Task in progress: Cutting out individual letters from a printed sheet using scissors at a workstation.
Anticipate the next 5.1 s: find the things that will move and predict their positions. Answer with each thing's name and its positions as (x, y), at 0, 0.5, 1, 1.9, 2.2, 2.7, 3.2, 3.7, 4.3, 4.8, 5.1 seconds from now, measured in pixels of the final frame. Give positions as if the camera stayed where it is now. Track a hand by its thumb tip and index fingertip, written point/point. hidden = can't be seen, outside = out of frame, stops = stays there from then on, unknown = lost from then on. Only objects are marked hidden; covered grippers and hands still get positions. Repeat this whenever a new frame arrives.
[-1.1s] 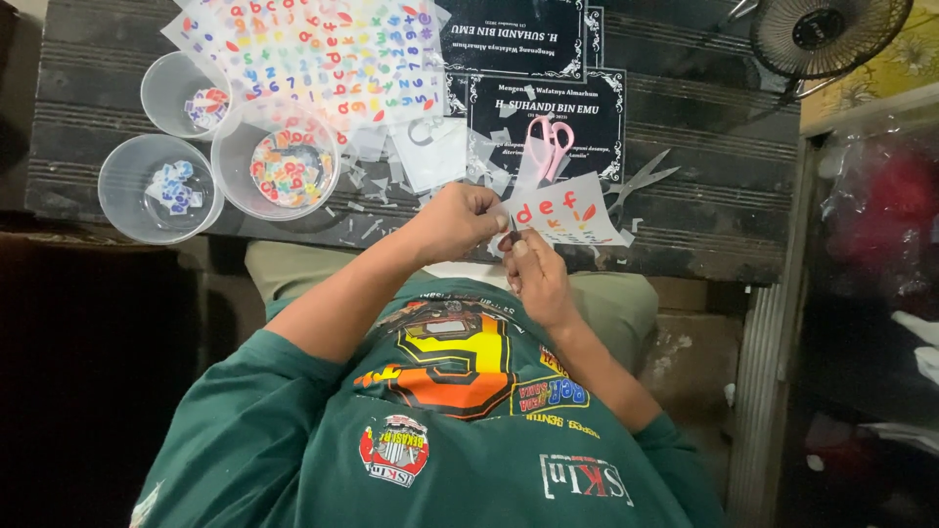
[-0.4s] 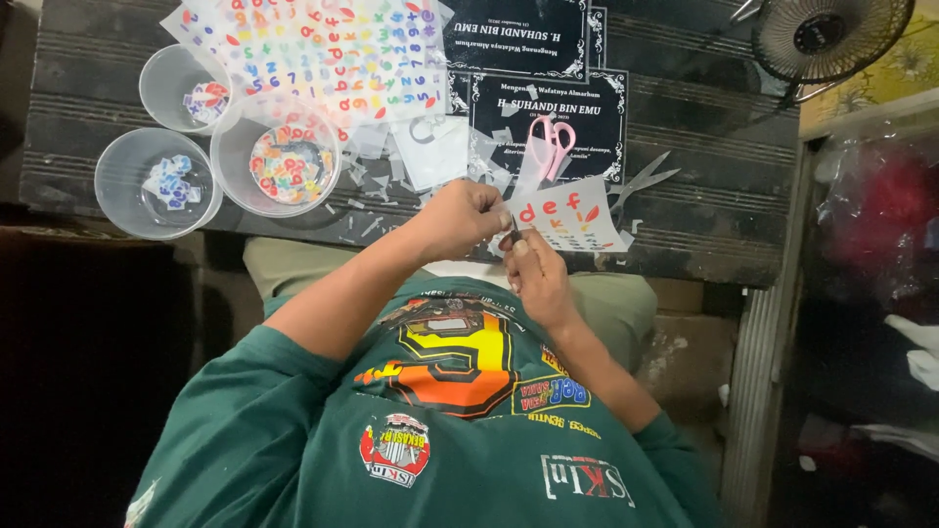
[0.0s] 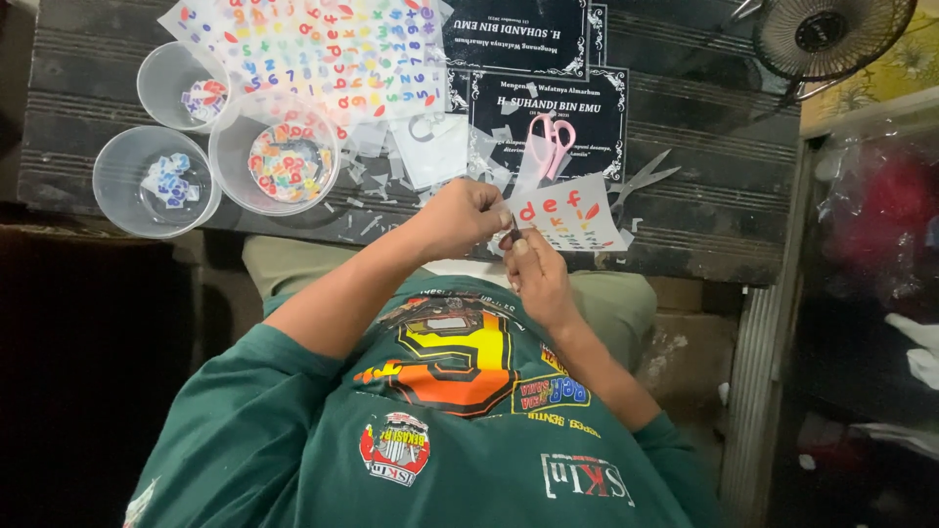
translucent sheet with colored letters d, e, f: (562, 217) (563, 216) (572, 222) (569, 216) (569, 213) (572, 211) (568, 207) (558, 203) (553, 209) (530, 200) (526, 203)
right hand: (520, 237)/(502, 257) (521, 239)/(502, 254) (530, 236)/(508, 247) (530, 233)/(513, 260) (529, 234)/(512, 263) (531, 232)/(515, 264) stops

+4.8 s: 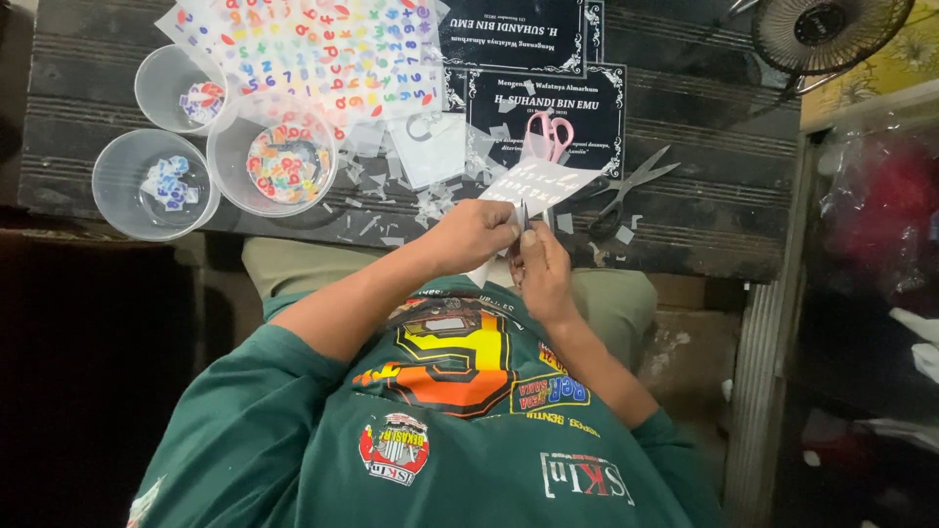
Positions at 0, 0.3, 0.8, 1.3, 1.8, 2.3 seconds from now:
translucent sheet with colored letters d, e, f: (528, 198) (524, 200) (513, 198) (504, 199) stops
small dark-handled scissors: (524, 226) (524, 222) (539, 218) (540, 215) (540, 216) (556, 222)
left hand: (513, 228)/(497, 240) (511, 226)/(498, 238) (531, 222)/(516, 235) (530, 223)/(514, 232) (531, 226)/(514, 233) (515, 242)/(506, 244)
right hand: (532, 229)/(514, 256) (533, 224)/(516, 251) (546, 223)/(527, 242) (543, 220)/(527, 238) (543, 220)/(529, 239) (538, 221)/(541, 214)

